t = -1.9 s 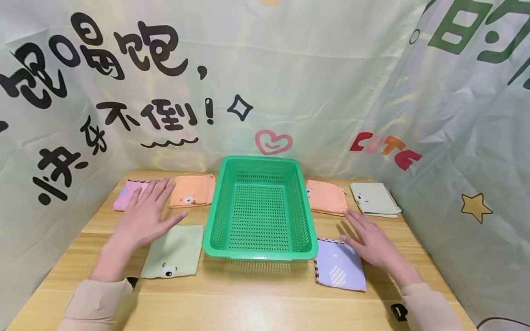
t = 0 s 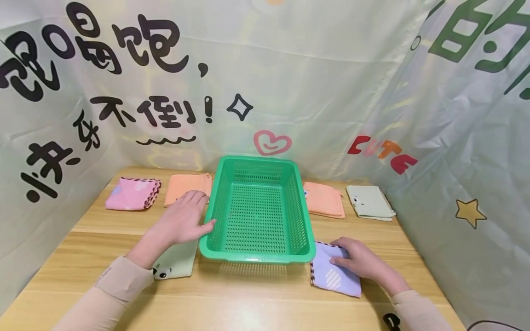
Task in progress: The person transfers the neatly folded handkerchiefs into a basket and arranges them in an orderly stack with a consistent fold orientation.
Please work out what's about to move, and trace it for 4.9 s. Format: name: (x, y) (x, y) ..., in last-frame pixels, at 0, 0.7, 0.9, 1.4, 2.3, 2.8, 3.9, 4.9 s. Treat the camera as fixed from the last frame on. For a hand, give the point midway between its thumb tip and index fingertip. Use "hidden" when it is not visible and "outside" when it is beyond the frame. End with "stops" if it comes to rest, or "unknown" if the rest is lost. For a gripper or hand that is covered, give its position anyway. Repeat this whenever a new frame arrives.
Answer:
lavender handkerchief with checkered trim: (335, 268) (336, 267) (336, 264) (338, 257) (344, 237) (345, 220) (317, 189) (269, 174)
right hand: (335, 255) (336, 251) (338, 247) (343, 240) (355, 222) (358, 206) (328, 173) (275, 158)

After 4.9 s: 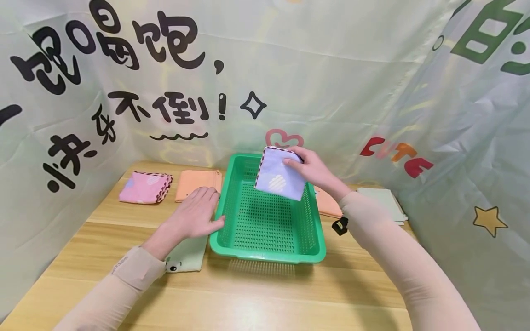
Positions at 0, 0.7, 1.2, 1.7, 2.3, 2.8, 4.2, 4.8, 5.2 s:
lavender handkerchief with checkered trim: (281, 173) (264, 181) (255, 186) (255, 190) stops

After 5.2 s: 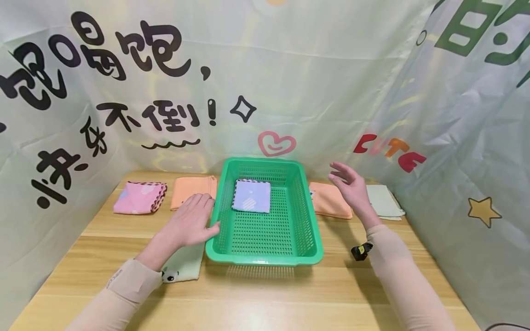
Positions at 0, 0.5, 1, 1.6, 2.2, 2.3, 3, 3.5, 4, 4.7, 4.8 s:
peach handkerchief with a cartoon face: (330, 200) (330, 200) (330, 200) (330, 200) (331, 200) (331, 200) (335, 200) (336, 198) (336, 194) (340, 181) (339, 179)
right hand: (336, 169) (342, 177) (342, 187) (341, 192) (340, 192) (341, 192) (345, 188) (347, 185) (351, 180) (357, 168) (356, 166)

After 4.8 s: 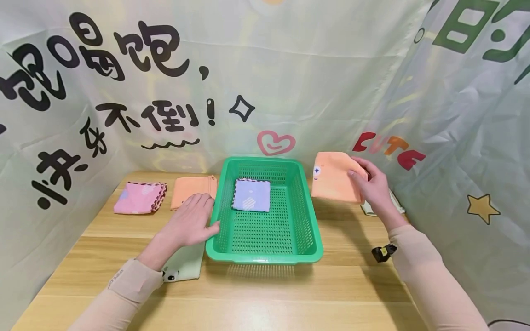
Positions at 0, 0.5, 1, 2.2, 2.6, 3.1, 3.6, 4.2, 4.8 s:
peach handkerchief with a cartoon face: (337, 177) (324, 174) (303, 183) (262, 218) (253, 224) (252, 230) (252, 234) stops
right hand: (355, 164) (340, 160) (317, 168) (272, 202) (262, 210) (262, 216) (266, 222) (265, 218) (268, 199)

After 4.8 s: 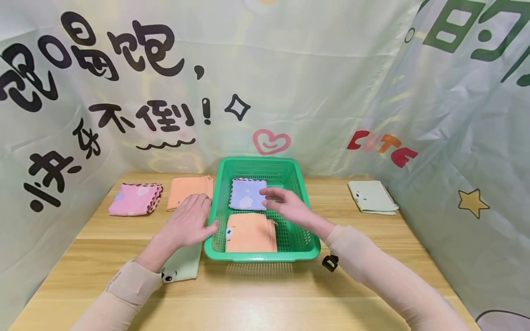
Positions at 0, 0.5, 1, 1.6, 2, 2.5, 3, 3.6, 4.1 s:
right hand: (265, 198) (280, 189) (305, 184) (336, 180) (357, 180) (372, 184) (385, 189) (387, 197) (385, 201)

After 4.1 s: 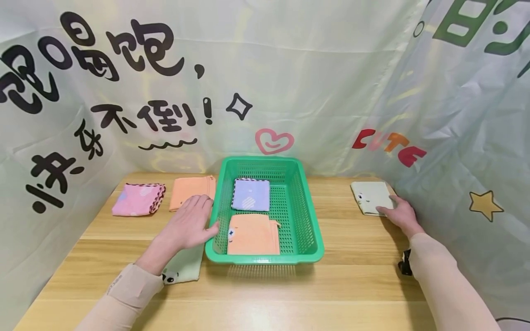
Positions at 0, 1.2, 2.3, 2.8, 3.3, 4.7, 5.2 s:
pale green handkerchief with a cartoon face: (373, 198) (371, 200) (363, 188) (350, 180) (332, 174) (276, 198) (260, 213)
right hand: (392, 202) (388, 197) (379, 186) (368, 178) (352, 172) (296, 189) (278, 200)

